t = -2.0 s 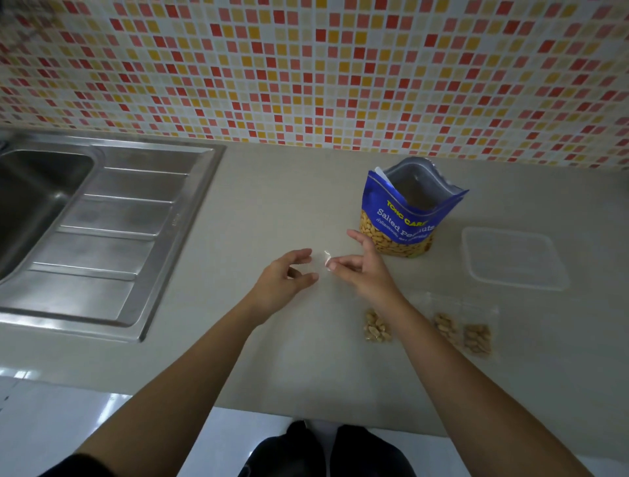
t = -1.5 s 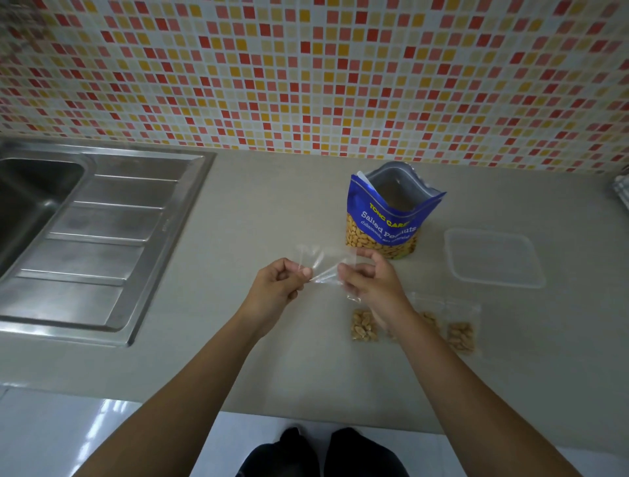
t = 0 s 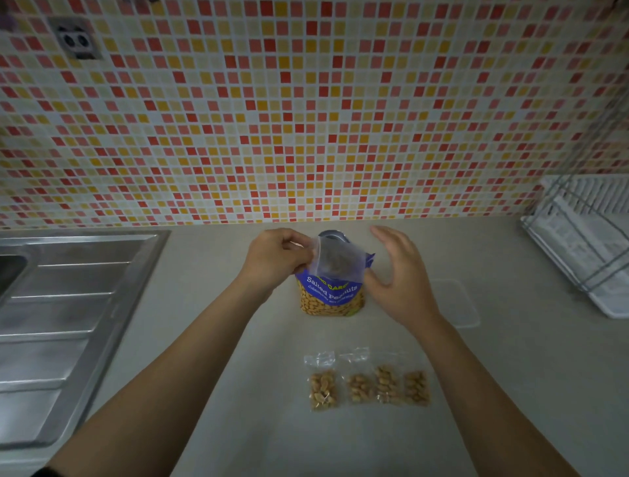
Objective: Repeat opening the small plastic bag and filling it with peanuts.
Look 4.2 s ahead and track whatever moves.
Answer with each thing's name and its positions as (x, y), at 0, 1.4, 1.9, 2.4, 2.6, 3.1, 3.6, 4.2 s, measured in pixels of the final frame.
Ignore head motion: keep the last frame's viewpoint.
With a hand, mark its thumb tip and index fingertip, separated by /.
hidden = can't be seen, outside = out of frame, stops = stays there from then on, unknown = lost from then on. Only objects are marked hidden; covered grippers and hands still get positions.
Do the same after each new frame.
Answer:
white plastic spoon: hidden (343, 263) (338, 260) (334, 258) (330, 255) (314, 254) (300, 234) (327, 195)
small clear zip bag: (340, 258) (381, 262) (376, 262) (375, 259) (376, 261) (378, 261) (363, 261) (359, 252)
left hand: (307, 252)/(313, 246) (345, 250)/(341, 247) (334, 238)/(327, 239) (326, 240)/(325, 247) (315, 235)/(321, 239) (287, 235)/(291, 242) (269, 217)/(275, 220) (316, 159)/(319, 166)
right hand: (364, 267)/(372, 228) (365, 263)/(379, 240) (358, 266)/(371, 244) (359, 264)/(369, 244) (360, 264)/(371, 244) (360, 266)/(372, 243) (344, 269)/(362, 240) (341, 253)/(356, 233)

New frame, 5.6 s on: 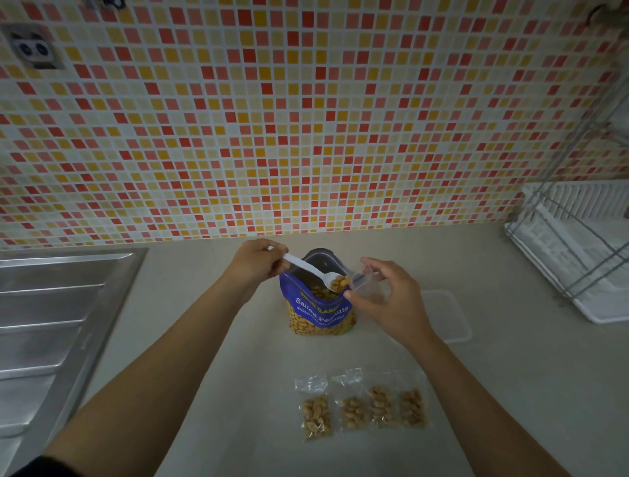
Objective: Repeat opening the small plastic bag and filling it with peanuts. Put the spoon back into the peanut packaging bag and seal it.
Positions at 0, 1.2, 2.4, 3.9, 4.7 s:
white plastic spoon: (308, 268) (306, 236) (314, 281) (300, 276) (300, 276)
small clear zip bag: (366, 285) (349, 276) (382, 281) (281, 416) (281, 419)
left hand: (280, 246)/(287, 250) (287, 205)/(291, 212) (311, 265)/(310, 260) (274, 423)/(268, 416) (266, 285)/(263, 282)
right hand: (346, 294)/(360, 259) (326, 283)/(340, 254) (364, 266)/(381, 246) (291, 386)/(291, 383) (329, 290)/(330, 290)

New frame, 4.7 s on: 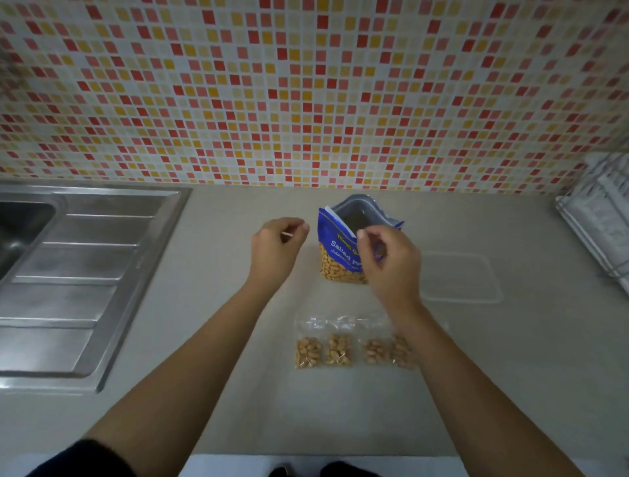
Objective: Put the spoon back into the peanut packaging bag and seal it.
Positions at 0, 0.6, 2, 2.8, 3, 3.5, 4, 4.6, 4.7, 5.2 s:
blue salted peanuts pouch: (349, 244) (354, 247) (353, 247) (351, 250) (351, 250) (351, 256) stops
white plastic spoon: (339, 219) (341, 220) (276, 315) stops
left hand: (307, 221)/(303, 220) (332, 208)/(326, 207) (292, 281)/(278, 267) (326, 222)/(332, 214) (324, 222)/(325, 219) (346, 244)/(347, 223) (381, 238)/(373, 227) (360, 230)/(353, 224) (350, 230)/(343, 223) (313, 231)/(313, 216)
right hand: (369, 229)/(369, 230) (386, 214)/(380, 220) (387, 214)/(383, 226) (387, 229)/(382, 226) (384, 223)/(383, 225) (383, 236)/(385, 236) (402, 236)/(398, 232) (402, 234)/(402, 233) (401, 234)/(402, 233) (396, 236)/(396, 222)

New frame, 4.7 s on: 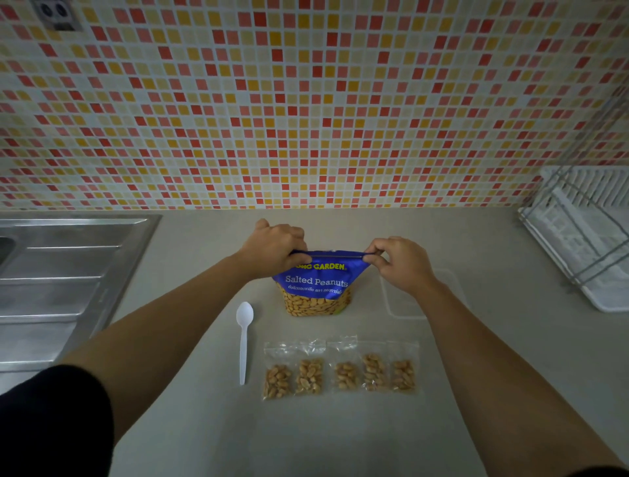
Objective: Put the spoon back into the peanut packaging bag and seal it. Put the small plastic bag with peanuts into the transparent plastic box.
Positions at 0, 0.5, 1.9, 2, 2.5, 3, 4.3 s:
blue salted peanuts pouch: (316, 281) (312, 281) (304, 194) stops
small clear zip bag: (403, 368) (403, 368) hidden hidden hidden (403, 368) (438, 356)
left hand: (312, 254)/(307, 246) (275, 256)/(276, 241) (292, 191)/(275, 190) (294, 191)/(275, 191) (323, 262)/(307, 252) (373, 352)/(373, 339) (432, 332)/(432, 318)
right hand: (365, 255)/(366, 254) (359, 257)/(359, 243) (312, 199)/(324, 188) (313, 202)/(324, 191) (332, 248)/(347, 234) (411, 362)/(421, 358) (444, 327)/(442, 325)

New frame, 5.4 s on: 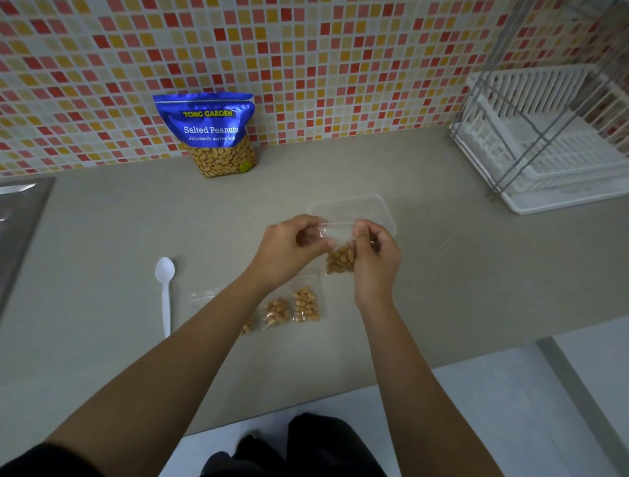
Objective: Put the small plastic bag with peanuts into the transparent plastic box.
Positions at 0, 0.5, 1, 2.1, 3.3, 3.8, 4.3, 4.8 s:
small clear zip bag: (275, 309) (275, 309) (275, 309) (275, 309) (275, 309) (275, 309) (273, 302) (256, 267)
small clear zip bag: (306, 299) (306, 299) (306, 299) (297, 267) (299, 296) (287, 295) stops
small clear zip bag: (340, 250) (336, 294) hidden hidden hidden (347, 295) stops
left hand: (333, 242)/(329, 229) (327, 289)/(315, 276) (292, 279)/(289, 269) (299, 249)/(300, 241) (291, 286)/(284, 271) (258, 306)/(259, 301) (259, 315)/(259, 304) (246, 248)/(243, 232)
right hand: (361, 223)/(357, 223) (347, 272)/(347, 270) (315, 278)/(316, 268) (308, 242)/(306, 245) (306, 275)/(306, 264) (304, 276)/(305, 260) (275, 277)/(274, 277) (257, 238)/(253, 234)

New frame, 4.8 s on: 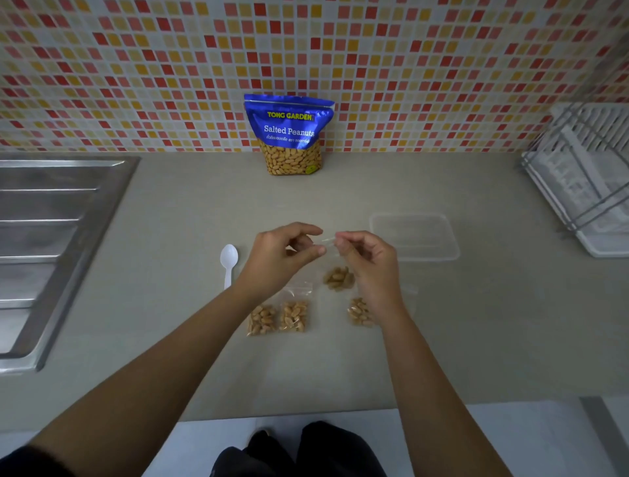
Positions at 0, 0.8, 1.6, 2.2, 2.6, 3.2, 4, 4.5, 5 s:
small clear zip bag: (294, 310) (294, 310) (292, 310) (290, 310) (279, 294) (292, 242) (309, 241) (308, 249) (294, 272)
small clear zip bag: (338, 269) (338, 284) (326, 309) (316, 311) (316, 311) (316, 311) (316, 311) (316, 311) hidden
left hand: (323, 249)/(322, 233) (324, 251)/(322, 253) (318, 303)/(309, 296) (277, 317)/(279, 314) (278, 294)/(270, 274) (285, 229)/(284, 226) (312, 212)/(311, 214) (300, 221)/(293, 225) (293, 271)/(291, 261)
right hand: (336, 240)/(335, 236) (357, 249)/(353, 251) (339, 277)/(339, 279) (297, 289)/(296, 284) (290, 281)/(291, 268) (319, 216)/(308, 221) (329, 210)/(324, 211) (337, 219)/(330, 219) (326, 241)/(315, 245)

